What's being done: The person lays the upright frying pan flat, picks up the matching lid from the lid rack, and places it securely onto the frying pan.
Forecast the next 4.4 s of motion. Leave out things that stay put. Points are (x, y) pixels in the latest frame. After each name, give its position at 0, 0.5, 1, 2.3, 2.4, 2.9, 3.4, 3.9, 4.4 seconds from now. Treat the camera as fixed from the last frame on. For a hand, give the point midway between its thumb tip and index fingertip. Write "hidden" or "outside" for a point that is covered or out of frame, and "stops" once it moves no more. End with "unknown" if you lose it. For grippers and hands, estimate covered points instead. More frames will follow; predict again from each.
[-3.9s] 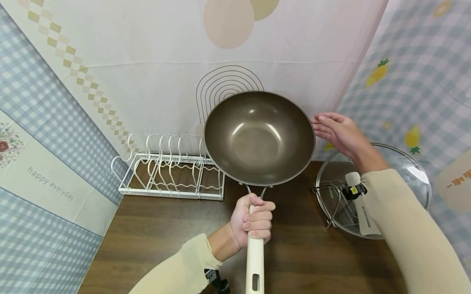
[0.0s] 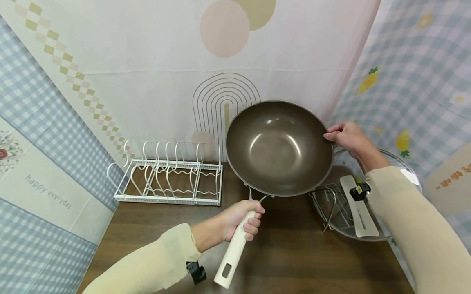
dark frying pan with white handle: (278, 151) (280, 156) (280, 160) (276, 168) (276, 169) (274, 172) (271, 177) (269, 181) (269, 184)
left hand: (261, 215) (258, 219) (255, 223) (243, 226) (243, 225) (236, 225) (232, 224) (225, 221) (223, 221)
right hand: (326, 134) (329, 142) (329, 148) (325, 162) (326, 163) (324, 169) (320, 177) (317, 184) (316, 190)

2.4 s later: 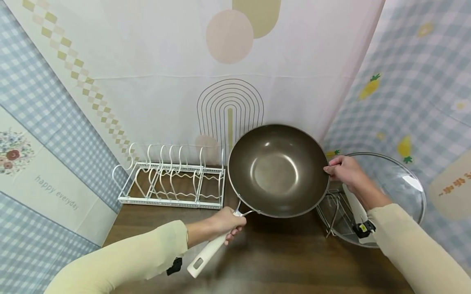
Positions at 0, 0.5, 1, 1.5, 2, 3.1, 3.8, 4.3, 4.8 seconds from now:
dark frying pan with white handle: (277, 172) (276, 176) (272, 180) (271, 184) (270, 188) (271, 194) (269, 197) stops
left hand: (244, 228) (237, 228) (233, 227) (227, 224) (224, 223) (219, 218) (217, 218) (217, 216) (216, 214)
right hand: (327, 167) (325, 173) (321, 181) (319, 189) (318, 195) (315, 208) (312, 213) (310, 216) (308, 217)

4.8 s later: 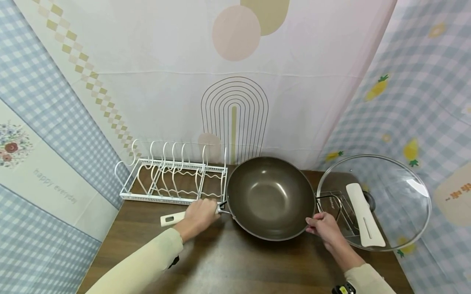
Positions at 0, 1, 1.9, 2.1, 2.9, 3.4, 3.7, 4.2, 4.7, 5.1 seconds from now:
left hand: (218, 213) (218, 213) (218, 213) (218, 213) (218, 213) (218, 213) (219, 212) (222, 207) (228, 206) (236, 205)
right hand: (310, 218) (310, 219) (309, 220) (308, 220) (307, 221) (307, 221) (306, 222) (309, 221) (314, 215) (319, 212)

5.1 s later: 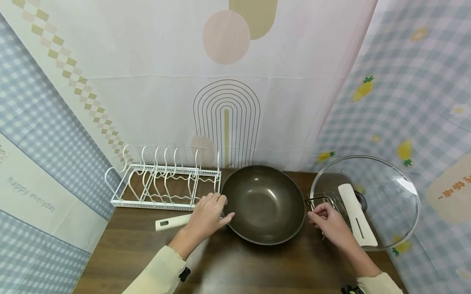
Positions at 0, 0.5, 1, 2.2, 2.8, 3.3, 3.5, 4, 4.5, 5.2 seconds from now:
left hand: (230, 208) (241, 204) (249, 203) (277, 201) (287, 202) (297, 205) (300, 205) (308, 204) (316, 205) (328, 211)
right hand: (313, 213) (318, 208) (324, 204) (342, 203) (353, 203) (359, 202) (362, 203) (370, 199) (371, 200) (372, 206)

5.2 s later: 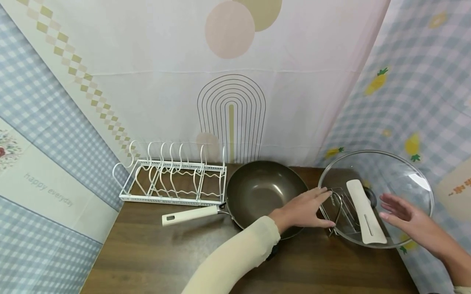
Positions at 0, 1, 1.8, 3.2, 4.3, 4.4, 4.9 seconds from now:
left hand: (335, 207) (345, 214) unknown
right hand: (382, 202) (383, 203) (386, 201) (378, 202) (366, 201) (366, 200) (358, 203)

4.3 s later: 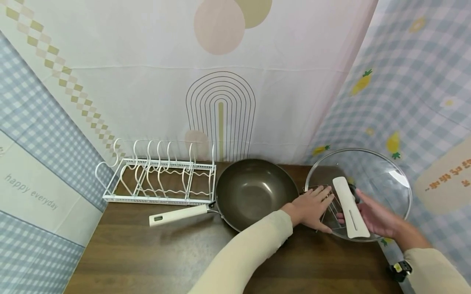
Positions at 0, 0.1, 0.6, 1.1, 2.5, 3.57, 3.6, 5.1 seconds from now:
right hand: (351, 197) (351, 196) (344, 200) (341, 202) (340, 203) (338, 204) (338, 204) (343, 205)

